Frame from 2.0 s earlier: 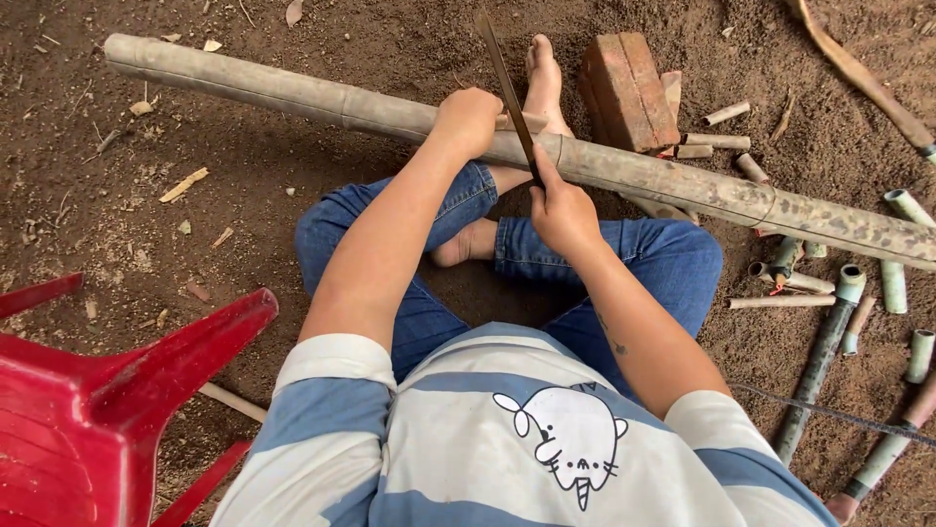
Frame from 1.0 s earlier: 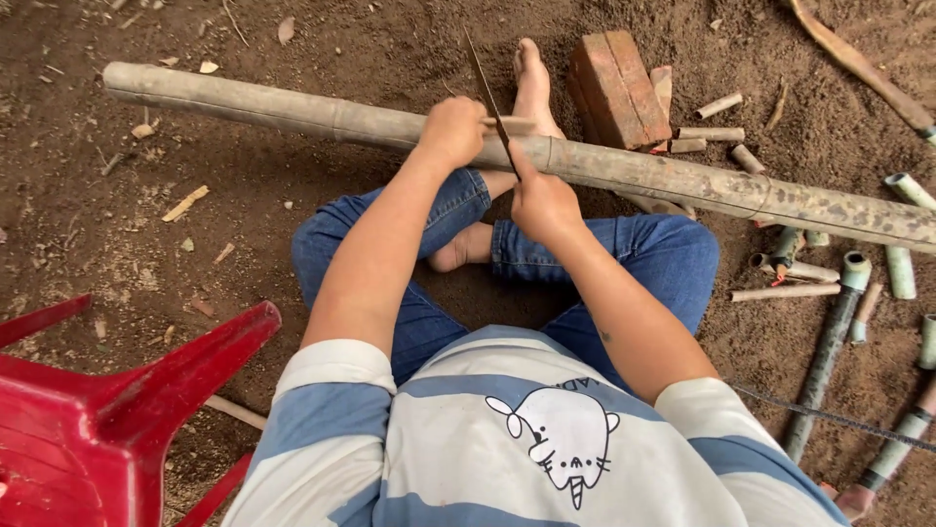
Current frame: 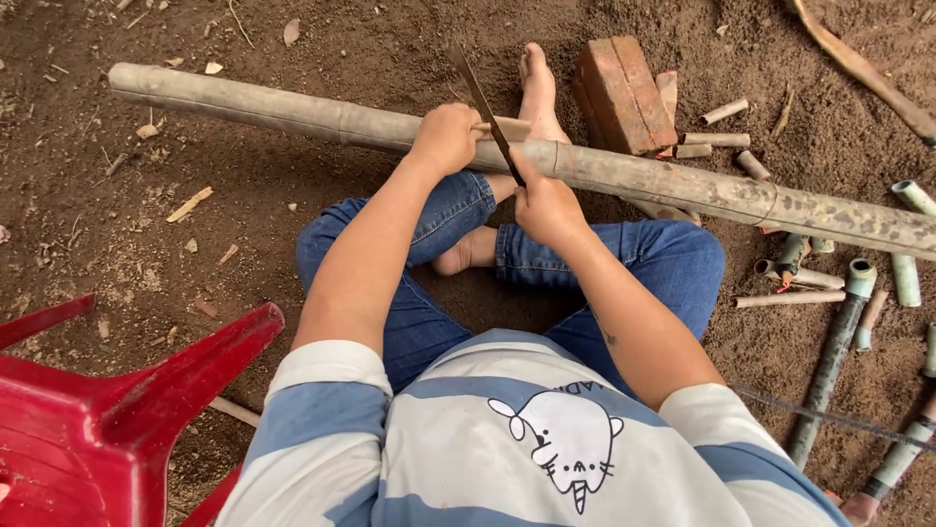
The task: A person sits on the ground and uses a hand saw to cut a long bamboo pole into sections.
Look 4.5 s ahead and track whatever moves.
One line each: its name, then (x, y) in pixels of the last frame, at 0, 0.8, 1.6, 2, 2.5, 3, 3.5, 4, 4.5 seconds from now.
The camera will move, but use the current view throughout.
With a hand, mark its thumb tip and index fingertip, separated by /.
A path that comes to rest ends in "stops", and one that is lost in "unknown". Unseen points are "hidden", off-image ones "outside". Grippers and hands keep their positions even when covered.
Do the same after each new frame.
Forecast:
hand saw blade with dark handle: (488, 117) (484, 142) (488, 121) (486, 123) (489, 134) (487, 140) (488, 128) stops
short tan tube piece: (499, 127) (480, 124) (499, 128) (496, 120) (486, 111) (483, 112) (496, 121) (501, 121) (502, 128)
left hand: (479, 134)/(474, 136) (459, 134)/(458, 136) (478, 134)/(473, 136) (479, 137)/(477, 136) (463, 127)/(461, 127) (459, 124)/(458, 126) (470, 123)/(473, 125) (474, 132)/(482, 123) (479, 135)/(476, 134)
right hand: (524, 186)/(516, 148) (525, 223)/(517, 178) (522, 189)/(514, 153) (525, 194)/(512, 149) (526, 204)/(518, 157) (527, 223)/(519, 177) (520, 210)/(517, 160) (525, 211)/(521, 163) (528, 209)/(527, 168)

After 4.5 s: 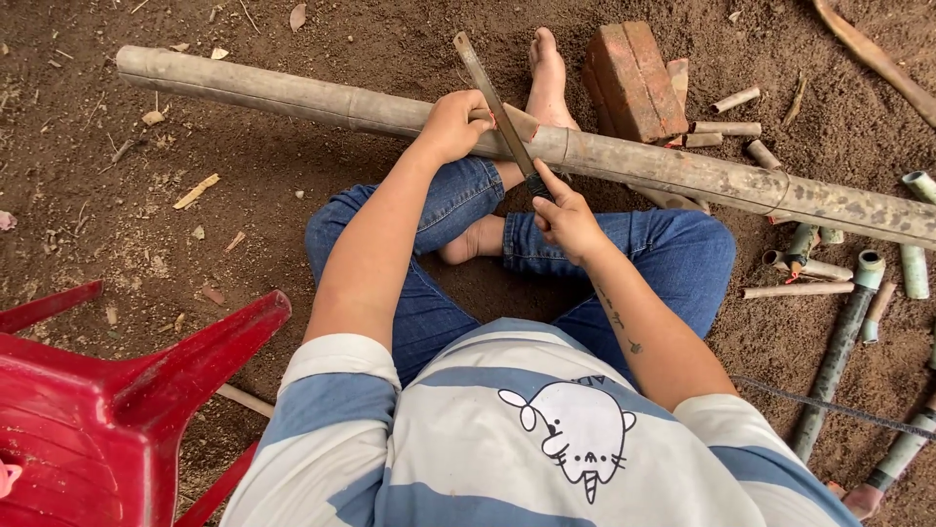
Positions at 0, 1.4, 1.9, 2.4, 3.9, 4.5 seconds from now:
right hand: (535, 203)/(535, 160) (517, 175)/(515, 130) (525, 192)/(525, 144) (536, 214)/(533, 164) (536, 207)/(531, 159) (538, 215)/(532, 167)

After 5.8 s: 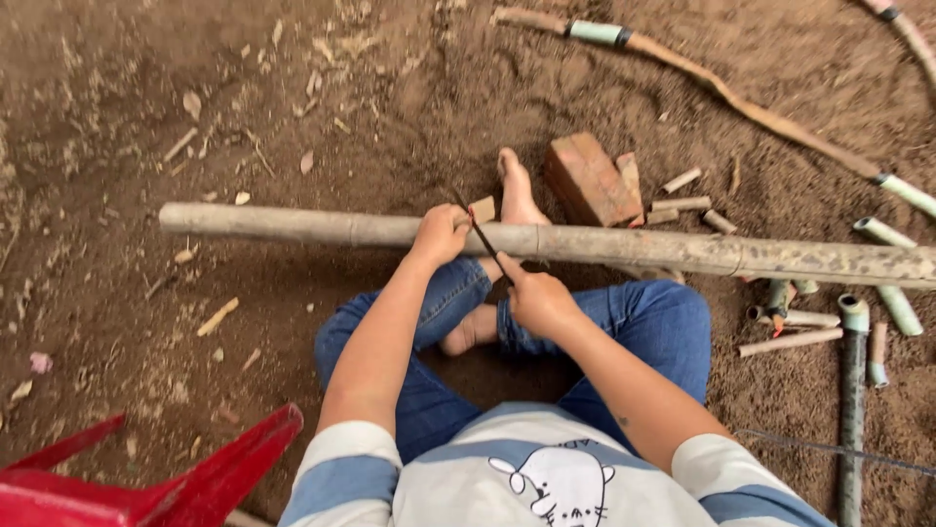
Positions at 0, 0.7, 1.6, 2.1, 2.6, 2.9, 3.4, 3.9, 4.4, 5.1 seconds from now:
hand saw blade with dark handle: (480, 234) (486, 245) (481, 246) (483, 251) (474, 242) (477, 249) (480, 254) stops
short tan tube piece: (478, 212) (479, 215) (474, 221) stops
left hand: (467, 228)/(467, 225) (471, 218)/(459, 231) (465, 216)/(455, 229) (462, 222)/(456, 236) (462, 220)/(454, 235) (452, 210)/(446, 234) stops
right hand: (516, 290)/(504, 255) (518, 295)/(508, 265) (517, 305)/(506, 268) (511, 294)/(500, 258) (509, 295)/(498, 259) (516, 310)/(507, 271) (520, 316)/(510, 275) (525, 322)/(513, 283) (519, 312)/(507, 275) (520, 303)/(510, 274)

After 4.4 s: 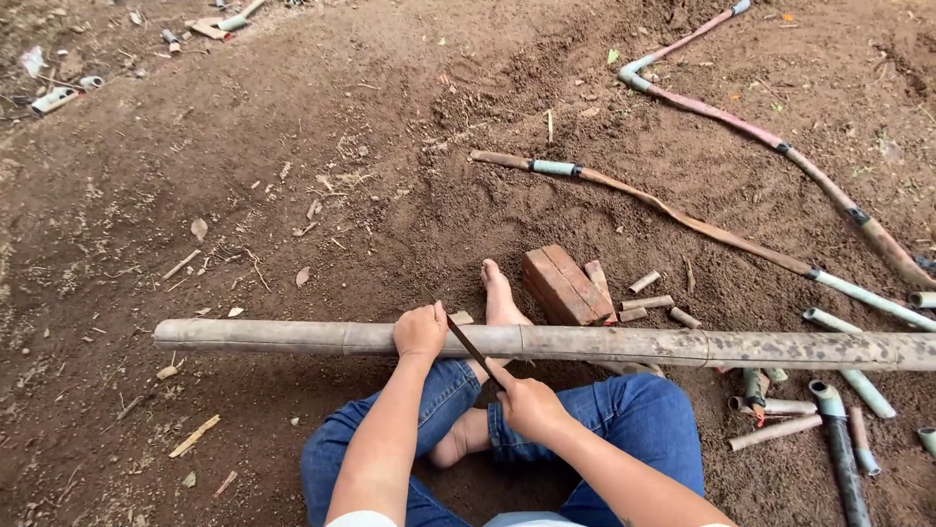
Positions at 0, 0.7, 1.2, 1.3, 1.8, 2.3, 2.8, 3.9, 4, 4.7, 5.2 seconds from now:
hand saw blade with dark handle: (465, 341) (470, 345) (465, 338) (469, 343) (471, 344) (473, 347) (468, 342) (470, 342) (468, 333) (447, 298) (457, 304)
left hand: (438, 303)/(431, 323) (441, 304)/(431, 321) (444, 306)/(434, 322) (444, 306)/(435, 322) (443, 306)/(434, 323) (444, 308)/(436, 323) (443, 306)/(435, 323) (445, 302)/(437, 317) (445, 295)/(438, 309) (440, 293)/(432, 308) (457, 306)/(434, 320)
right hand: (505, 397)/(492, 360) (506, 388)/(495, 360) (511, 394)/(499, 363) (502, 381)/(491, 352) (508, 389)/(495, 359) (511, 395)/(498, 364) (510, 397)/(497, 365) (508, 412)/(501, 367) (503, 394)/(496, 352) (486, 359)/(479, 324) (494, 362)/(484, 325)

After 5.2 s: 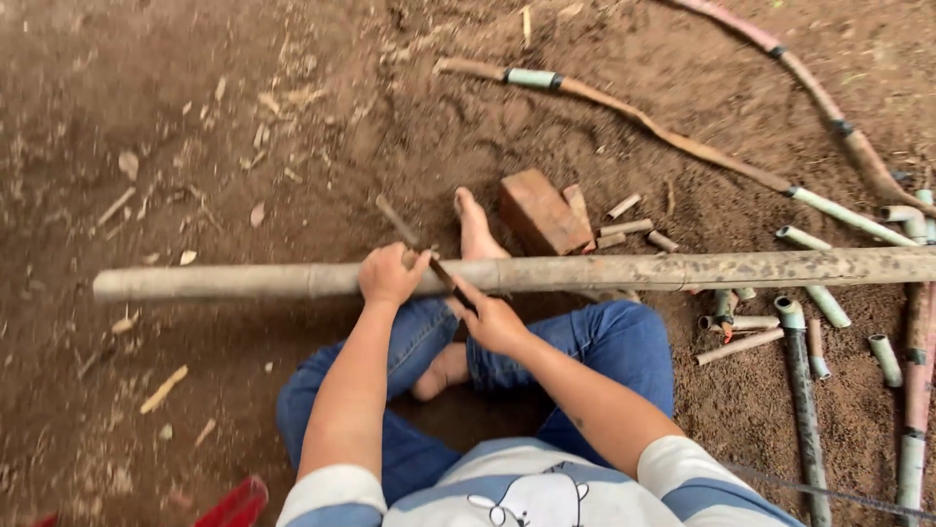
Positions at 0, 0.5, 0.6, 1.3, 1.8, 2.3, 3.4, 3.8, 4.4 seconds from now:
hand saw blade with dark handle: (424, 252) (460, 250) (462, 251) (457, 256) (458, 257) (458, 258) (417, 237) (433, 247) (425, 248)
short tan tube piece: (414, 259) (422, 264) (424, 263) (424, 260) (426, 265) (424, 267) (432, 264) stops
left hand: (425, 254)/(400, 269) (420, 268)/(402, 276) (419, 269)/(405, 274) (435, 263)/(429, 259) (435, 275)/(429, 263) (435, 273)/(421, 264) (426, 273)/(426, 275) (433, 277)/(426, 272) (431, 282)/(426, 275)
right hand: (465, 312)/(453, 274) (500, 322)/(494, 289) (499, 324)/(494, 289) (490, 340)/(491, 294) (489, 341)/(492, 293) (488, 343)/(490, 294) (443, 307)/(440, 264) (457, 308)/(453, 272) (458, 310)/(451, 276)

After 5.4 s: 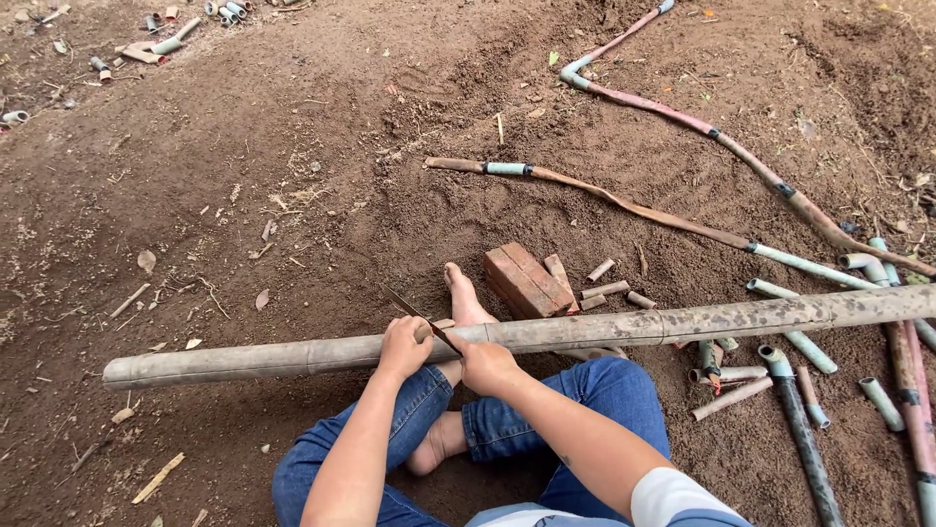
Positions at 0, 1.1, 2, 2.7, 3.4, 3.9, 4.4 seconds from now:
hand saw blade with dark handle: (429, 325) (437, 332) (441, 345) (440, 347) (432, 340) (445, 351) (497, 331)
short tan tube piece: (431, 328) (433, 327) (434, 328) (431, 329) (414, 329) (412, 324) (406, 310)
left hand: (430, 340)/(430, 335) (430, 341)/(427, 334) (418, 315)/(411, 334) (418, 321)/(411, 335) (413, 320)/(406, 335) (410, 316)/(401, 333) (413, 318)/(404, 320)
right hand: (463, 357)/(450, 332) (475, 369)/(461, 341) (481, 391)/(466, 356) (481, 395)/(466, 360) (475, 385)/(460, 353) (499, 412)/(488, 367) (522, 387)/(523, 353)

